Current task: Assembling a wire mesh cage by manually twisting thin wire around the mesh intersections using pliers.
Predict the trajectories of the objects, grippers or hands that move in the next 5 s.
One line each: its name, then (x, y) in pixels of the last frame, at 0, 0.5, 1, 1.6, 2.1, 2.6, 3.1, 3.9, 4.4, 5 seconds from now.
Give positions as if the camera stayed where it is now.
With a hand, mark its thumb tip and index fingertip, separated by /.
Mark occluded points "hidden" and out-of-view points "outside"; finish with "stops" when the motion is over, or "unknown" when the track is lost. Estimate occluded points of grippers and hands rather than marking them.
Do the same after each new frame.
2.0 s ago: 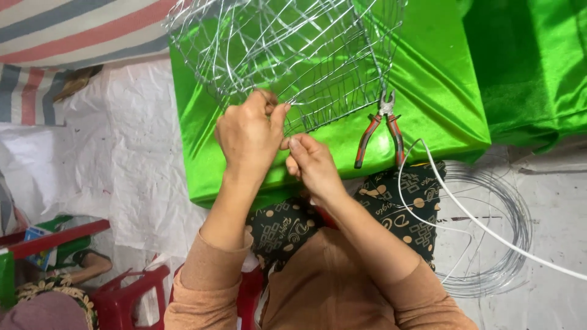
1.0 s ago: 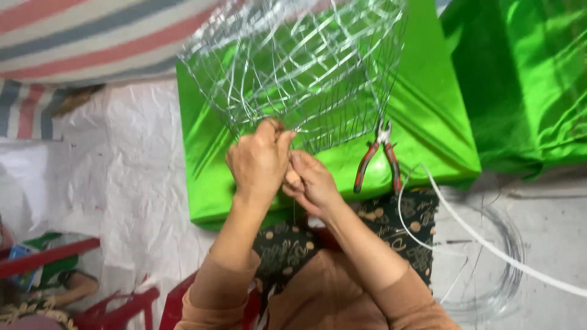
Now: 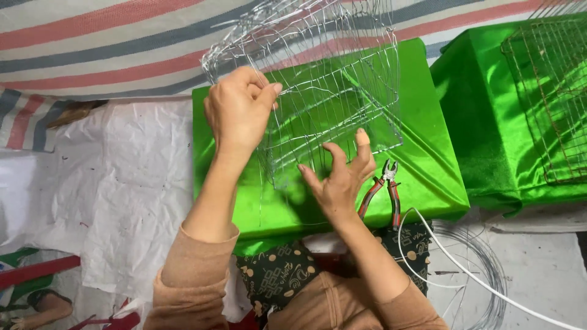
silver wire mesh cage: (307, 87) (307, 117) (303, 130) (325, 137) (325, 120) (326, 77) (329, 104) (329, 104) (341, 123) (342, 121)
left hand: (276, 86)/(268, 90) (251, 164)/(255, 148) (254, 190)/(255, 175) (262, 187)/(262, 155) (256, 143)/(260, 127) (286, 125)/(280, 82) (321, 182)/(324, 169) (332, 224)/(337, 217) (308, 210)/(313, 194) (314, 206)/(314, 199)
right hand: (300, 161)/(326, 146) (315, 191)/(331, 163) (310, 216)/(322, 197) (336, 175)/(339, 155) (334, 154)/(342, 138) (309, 144)/(325, 137) (333, 184)/(339, 174) (345, 250)/(334, 260) (321, 260)/(315, 256) (307, 221)/(303, 212)

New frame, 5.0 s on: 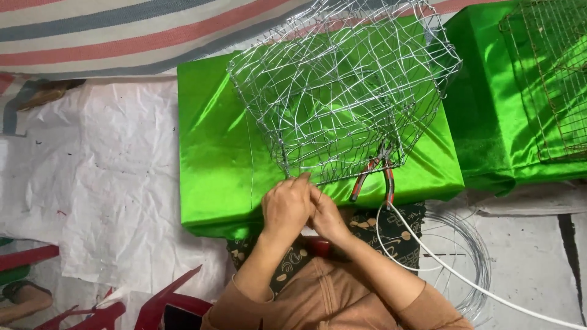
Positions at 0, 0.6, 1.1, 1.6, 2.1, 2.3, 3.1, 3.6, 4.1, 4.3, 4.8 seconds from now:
left hand: (308, 188)/(308, 181) (306, 188)/(306, 178) (305, 182)/(311, 178) (307, 182)/(314, 173) (307, 187)/(308, 168) (308, 185)/(310, 183) (297, 196)/(295, 205) (296, 191)/(301, 183) (298, 201)/(300, 193) (305, 196)/(303, 189) (304, 194)/(295, 198)
right hand: (300, 204)/(296, 195) (301, 203)/(297, 199) (315, 197)/(308, 189) (309, 209)/(295, 214) (302, 195)/(299, 195) (301, 200)/(296, 204) (305, 202)/(296, 200) (302, 200)/(292, 199) (298, 194)/(297, 193) (297, 195)/(299, 197) (302, 193)/(294, 195)

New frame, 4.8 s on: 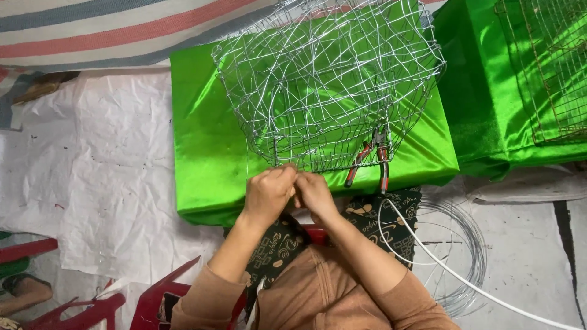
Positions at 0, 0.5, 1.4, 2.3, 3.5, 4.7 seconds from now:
left hand: (299, 180)/(290, 184) (299, 182)/(293, 175) (296, 179)/(287, 178) (291, 179)/(291, 179) (297, 182)/(297, 175) (301, 174)/(302, 174)
right hand: (297, 179)/(290, 181) (295, 180)/(294, 171) (293, 188)/(293, 173) (298, 180)/(290, 169) (293, 185)/(301, 194) (311, 185)/(301, 181)

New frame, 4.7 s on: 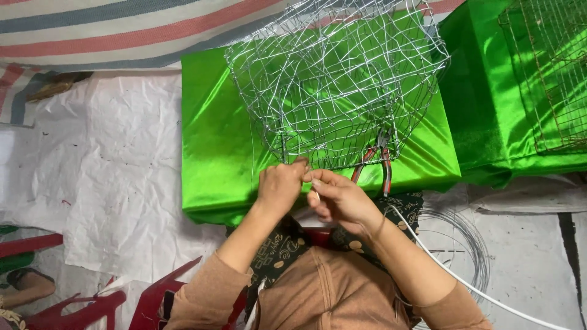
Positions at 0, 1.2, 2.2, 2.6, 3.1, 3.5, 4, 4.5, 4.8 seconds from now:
silver wire mesh cage: (336, 78) (340, 86) (328, 91) (341, 76) (343, 57) (342, 62) (353, 80) (351, 72) (350, 68)
left hand: (306, 172)/(307, 172) (311, 162)/(311, 161) (317, 169)/(307, 177) (323, 151)/(314, 159) (300, 128)/(295, 110) (306, 112)/(288, 96) (310, 157)/(307, 151) (320, 162)/(320, 159) (313, 159)/(320, 160)
right hand: (316, 181)/(307, 177) (317, 172)/(309, 187) (308, 184)/(301, 193) (308, 179)/(305, 175) (317, 166)/(313, 177) (318, 171)/(314, 183) (307, 188)/(303, 193) (316, 168)/(324, 139) (317, 161)/(323, 139)

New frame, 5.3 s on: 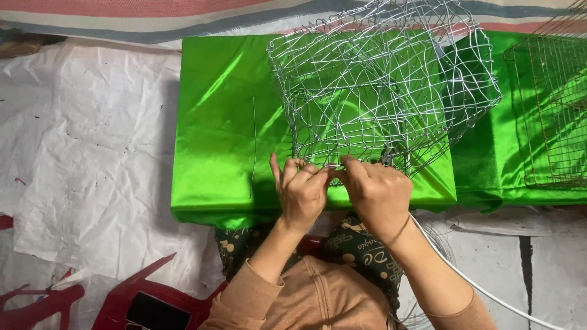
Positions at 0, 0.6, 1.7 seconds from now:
left hand: (326, 168)/(328, 176) (324, 166)/(325, 168) (344, 153)/(337, 144)
right hand: (336, 170)/(345, 165) (346, 160)/(350, 159) (326, 186)/(325, 186)

